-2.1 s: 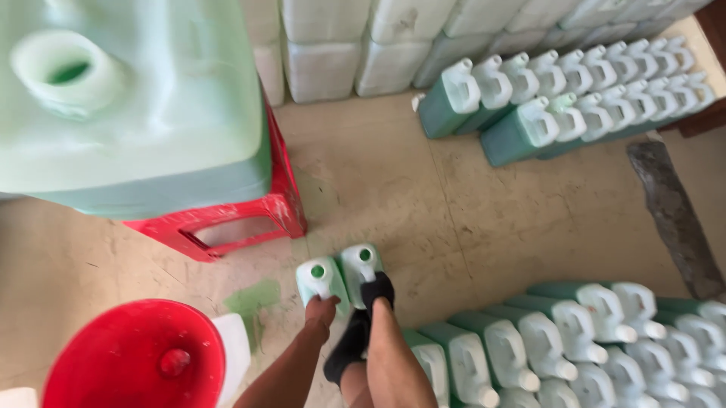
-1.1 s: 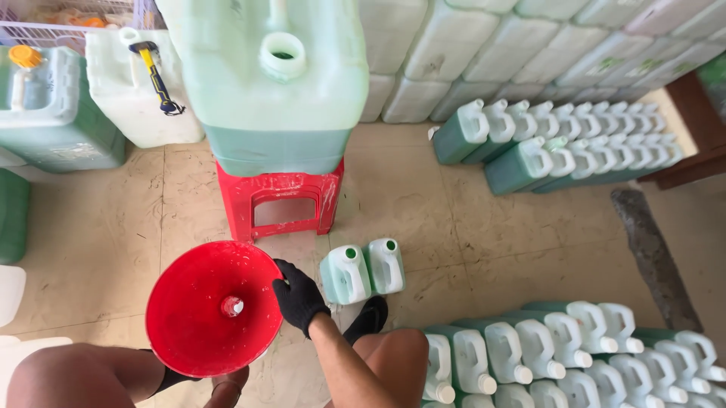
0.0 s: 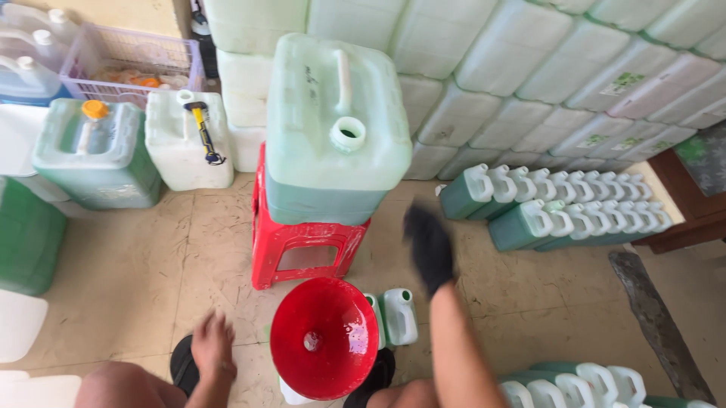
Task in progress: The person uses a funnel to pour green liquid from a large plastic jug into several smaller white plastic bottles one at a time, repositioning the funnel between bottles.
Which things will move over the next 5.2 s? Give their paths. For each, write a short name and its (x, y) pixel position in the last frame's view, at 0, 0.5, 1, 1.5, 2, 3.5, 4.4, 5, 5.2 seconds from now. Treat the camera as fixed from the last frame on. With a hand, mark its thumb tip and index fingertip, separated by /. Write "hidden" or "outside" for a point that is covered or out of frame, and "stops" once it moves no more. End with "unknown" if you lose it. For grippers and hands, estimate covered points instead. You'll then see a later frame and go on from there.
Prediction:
large plastic jug of green liquid: (335, 127) (329, 132) (327, 124) (330, 118) (329, 164) (327, 196) stops
left hand: (224, 312)/(217, 305) (274, 196)/(299, 204) (278, 182)/(300, 190) (267, 201)/(292, 207) (280, 348)/(272, 320) (284, 353)/(279, 328) stops
right hand: (412, 223)/(407, 212) (337, 85)/(338, 78) (339, 80)/(335, 78) (337, 101)/(350, 76) (348, 151)/(338, 149) (357, 272)/(344, 284) stops

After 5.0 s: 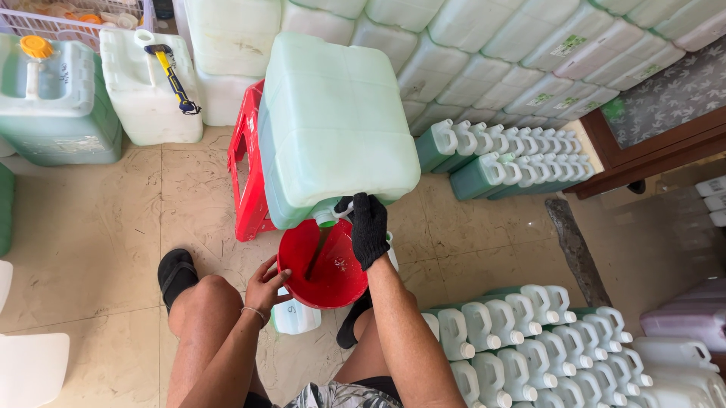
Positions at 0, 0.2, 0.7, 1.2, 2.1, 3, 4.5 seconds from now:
right hand: (359, 195)/(350, 207) (359, 194)/(349, 205) (358, 194)/(346, 207) (358, 194)/(346, 206) (355, 194)/(340, 205) stops

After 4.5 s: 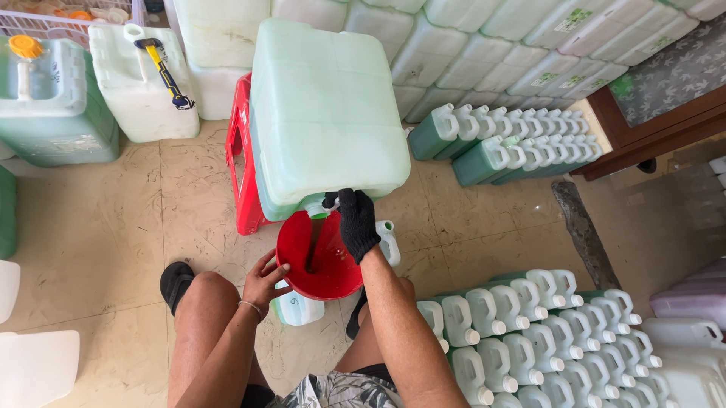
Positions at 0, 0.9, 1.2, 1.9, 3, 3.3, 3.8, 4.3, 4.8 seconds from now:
right hand: (344, 190)/(329, 201) (345, 189)/(330, 202) (346, 189)/(331, 201) (348, 189)/(333, 200) (349, 186)/(337, 197) (351, 184)/(338, 196) (356, 142)/(341, 162) (369, 66)/(359, 100) (372, 120)/(358, 146)

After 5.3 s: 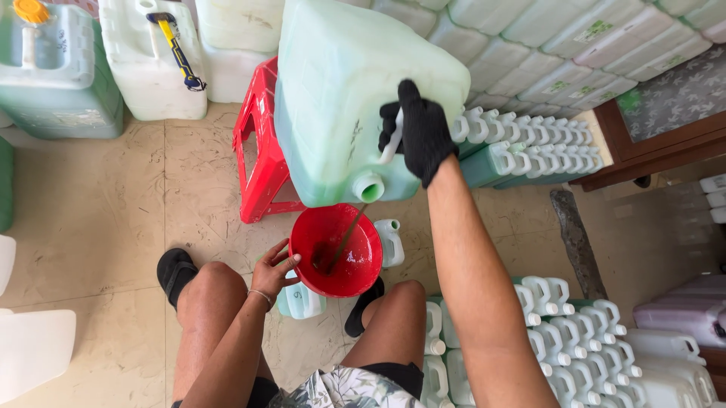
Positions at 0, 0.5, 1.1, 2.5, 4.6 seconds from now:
large plastic jug of green liquid: (363, 100) (369, 97) (365, 104) (365, 101) (367, 65)
left hand: (299, 255)/(288, 239) (300, 254)/(291, 238) (300, 253)/(290, 239) (301, 248)/(290, 237) outside
right hand: (405, 84)/(388, 115) (411, 68)/(394, 103) (401, 102)/(383, 131) (405, 48)/(388, 88) (147, 184)/(131, 174)

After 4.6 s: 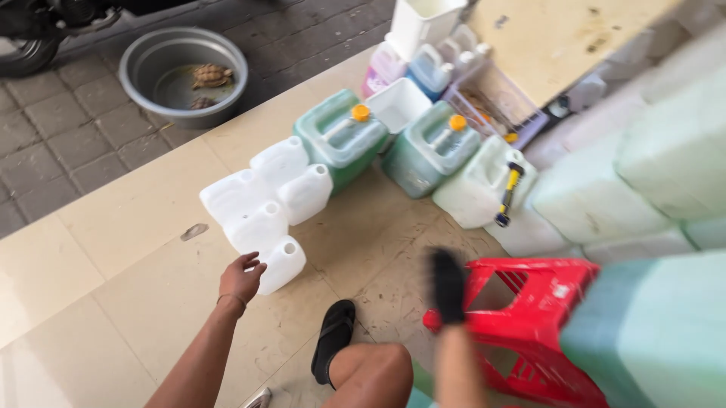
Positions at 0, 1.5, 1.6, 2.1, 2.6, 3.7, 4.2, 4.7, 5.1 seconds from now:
small white plastic bottle: (280, 265) (420, 332) (422, 350) (418, 392) (420, 400) outside stops
small white plastic bottle: (258, 229) (400, 283) (404, 300) (382, 355) (384, 361) (411, 392) stops
left hand: (265, 265)/(258, 253) (400, 302)/(386, 292) (401, 320)/(388, 309) (377, 370)/(369, 355) (379, 376)/(370, 358) outside/(498, 406) (480, 392)/(475, 367) (455, 385)/(450, 364) (392, 403)/(390, 398)
right hand: (441, 262)/(439, 249) (413, 348)/(431, 337) (413, 367)/(431, 359) (399, 404)/(422, 395) outside/(419, 403) outside outside outside outside

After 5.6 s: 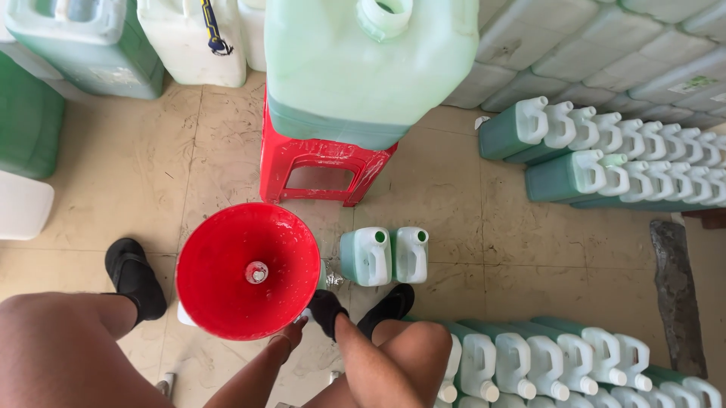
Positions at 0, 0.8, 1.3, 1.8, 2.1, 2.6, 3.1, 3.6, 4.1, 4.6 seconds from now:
large plastic jug of green liquid: (365, 68) (365, 68) (365, 68) (365, 68) (365, 68) (365, 68) (365, 68) outside outside outside
red funnel: (248, 271) (248, 271) (248, 271) (241, 275) (270, 265) (295, 255) stops
small white plastic bottle: (316, 292) (335, 266) (331, 265) hidden hidden hidden hidden hidden hidden hidden
left hand: (309, 313)/(299, 308) (340, 299)/(333, 283) (251, 319)/(247, 316) (269, 295)/(263, 286) (281, 290)/(278, 279) (247, 279)/(243, 267) (245, 105)/(272, 120) (249, 15)/(284, 49) (246, 22)/(275, 54) (226, 147)/(225, 138)
right hand: (303, 292)/(301, 301) (332, 273)/(335, 271) (341, 249)/(342, 242) (304, 262)/(306, 234) (329, 264)/(332, 240) (352, 254)/(366, 234) outside outside outside outside

